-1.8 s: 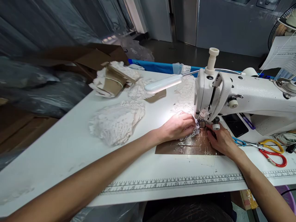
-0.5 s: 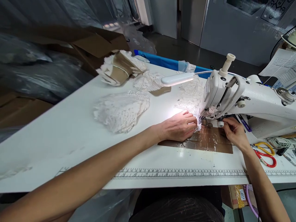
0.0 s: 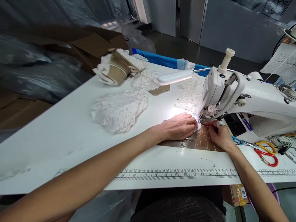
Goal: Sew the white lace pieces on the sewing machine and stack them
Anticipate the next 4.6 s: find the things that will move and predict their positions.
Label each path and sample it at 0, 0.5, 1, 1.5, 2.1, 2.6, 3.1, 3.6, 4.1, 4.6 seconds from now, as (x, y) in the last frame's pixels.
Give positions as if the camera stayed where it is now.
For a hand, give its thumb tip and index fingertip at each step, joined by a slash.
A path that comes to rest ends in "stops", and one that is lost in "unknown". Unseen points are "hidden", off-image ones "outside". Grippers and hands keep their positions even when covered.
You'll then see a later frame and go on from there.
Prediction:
white lace piece: (197, 124) (196, 124) (196, 124) (197, 124) (198, 124) (197, 125) (196, 125) (196, 123) (194, 119) (189, 112)
blue thread snips: (237, 141) (237, 141) (237, 141) (237, 141) (237, 141) (237, 141) (237, 141) (237, 141) (233, 137) (218, 140)
left hand: (195, 128)/(192, 130) (195, 128)/(192, 130) (195, 128)/(193, 130) (196, 130)/(195, 130) (196, 130)/(198, 129) (197, 132)/(196, 129) (196, 130)/(195, 130) (196, 129)/(194, 130) (189, 126)/(195, 133) (199, 123)/(197, 118)
right hand: (208, 126)/(203, 124) (203, 134)/(195, 129) (205, 132)/(197, 126) (210, 129)/(205, 132) (210, 129)/(203, 129) (209, 129)/(204, 131) (204, 133)/(197, 127) (206, 132)/(198, 126) (229, 134)/(224, 130) (216, 139)/(217, 142)

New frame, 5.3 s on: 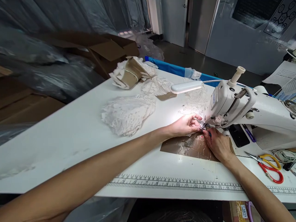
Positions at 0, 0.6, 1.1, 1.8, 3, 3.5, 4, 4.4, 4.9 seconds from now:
white lace piece: (193, 118) (193, 118) (194, 131) (197, 133) (198, 133) (199, 130) stops
blue thread snips: (208, 132) (207, 130) (211, 145) hidden (233, 143) stops
left hand: (200, 128)/(201, 121) (201, 130)/(201, 122) (198, 131)/(193, 131) (200, 128)/(198, 130) (201, 131)/(195, 135) (201, 134)/(197, 136) (200, 136)/(198, 137) (201, 138)/(196, 137) (198, 138)/(195, 138)
right hand: (203, 131)/(207, 131) (202, 129)/(205, 130) (214, 141)/(213, 145) (218, 133)/(214, 133) (212, 136)/(208, 135) (206, 140)/(201, 133) (214, 135)/(209, 133) (212, 137)/(205, 133) (206, 142)/(201, 135)

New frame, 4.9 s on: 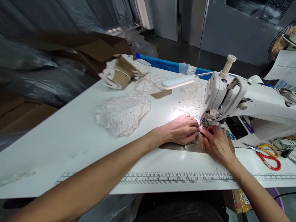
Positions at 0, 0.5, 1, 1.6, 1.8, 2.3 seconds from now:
white lace piece: (197, 124) (196, 121) (196, 121) (195, 119) (195, 119) (195, 117)
left hand: (195, 133)/(193, 133) (195, 133)/(191, 134) (196, 133)/(193, 129) (196, 132)/(194, 127) (197, 132)/(193, 128) (197, 128)/(194, 121)
right hand: (204, 136)/(199, 130) (205, 137)/(200, 130) (207, 133)/(204, 128) (212, 125)/(212, 131) (213, 127)/(213, 128) (216, 128)/(213, 128)

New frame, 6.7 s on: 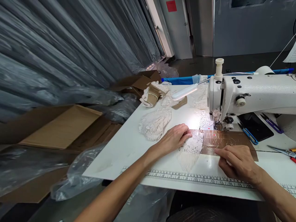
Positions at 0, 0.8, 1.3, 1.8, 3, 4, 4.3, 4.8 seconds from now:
white lace piece: (191, 150) (203, 154) (203, 147) (205, 148) (208, 139) (209, 139) stops
left hand: (190, 133)/(186, 137) (193, 135)/(196, 136) (211, 140)/(213, 140) (213, 135)/(211, 138) (209, 143)/(207, 145) (208, 144)/(210, 145) (208, 141)/(210, 143) (206, 141)/(208, 144)
right hand: (223, 154)/(213, 153) (212, 151)/(206, 141) (222, 135)/(220, 135) (213, 142)/(212, 137) (217, 140)/(210, 134) (222, 145)/(212, 145) (224, 140)/(215, 140) (220, 143)/(210, 138)

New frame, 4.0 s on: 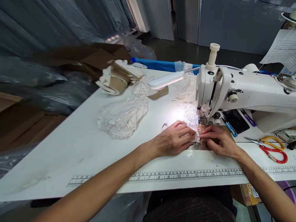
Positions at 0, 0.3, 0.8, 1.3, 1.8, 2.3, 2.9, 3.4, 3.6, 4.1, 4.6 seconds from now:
left hand: (193, 140)/(194, 140) (192, 137)/(194, 139) (191, 137)/(193, 140) (193, 139)/(193, 141) (192, 139)/(191, 142) (193, 141)/(193, 136) (192, 136)/(194, 130) (193, 138)/(194, 131) (194, 138)/(194, 130) (194, 133)/(195, 128) (193, 129)/(195, 125)
right hand: (207, 140)/(197, 141) (209, 135)/(199, 135) (204, 138)/(194, 133) (204, 138)/(194, 133) (205, 138)/(195, 133) (203, 143)/(194, 140) (204, 141)/(195, 140) (204, 141)/(194, 141) (204, 141)/(194, 140) (203, 140)/(194, 136) (204, 138)/(194, 133)

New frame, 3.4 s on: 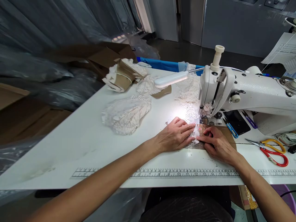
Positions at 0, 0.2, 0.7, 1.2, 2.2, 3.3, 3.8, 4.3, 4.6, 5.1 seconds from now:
white lace piece: (194, 136) (194, 135) (195, 132) (194, 131) stops
left hand: (194, 137)/(195, 131) (195, 138)/(195, 130) (195, 133)/(196, 127) (194, 129)/(196, 125) (195, 128)/(197, 126) (195, 128)/(197, 125) (195, 127)/(197, 125) (196, 128)/(197, 125) (196, 127)/(197, 127) (197, 129)/(197, 128)
right hand: (204, 141)/(195, 140) (205, 141)/(195, 140) (204, 140)/(195, 136) (204, 138)/(195, 133) stops

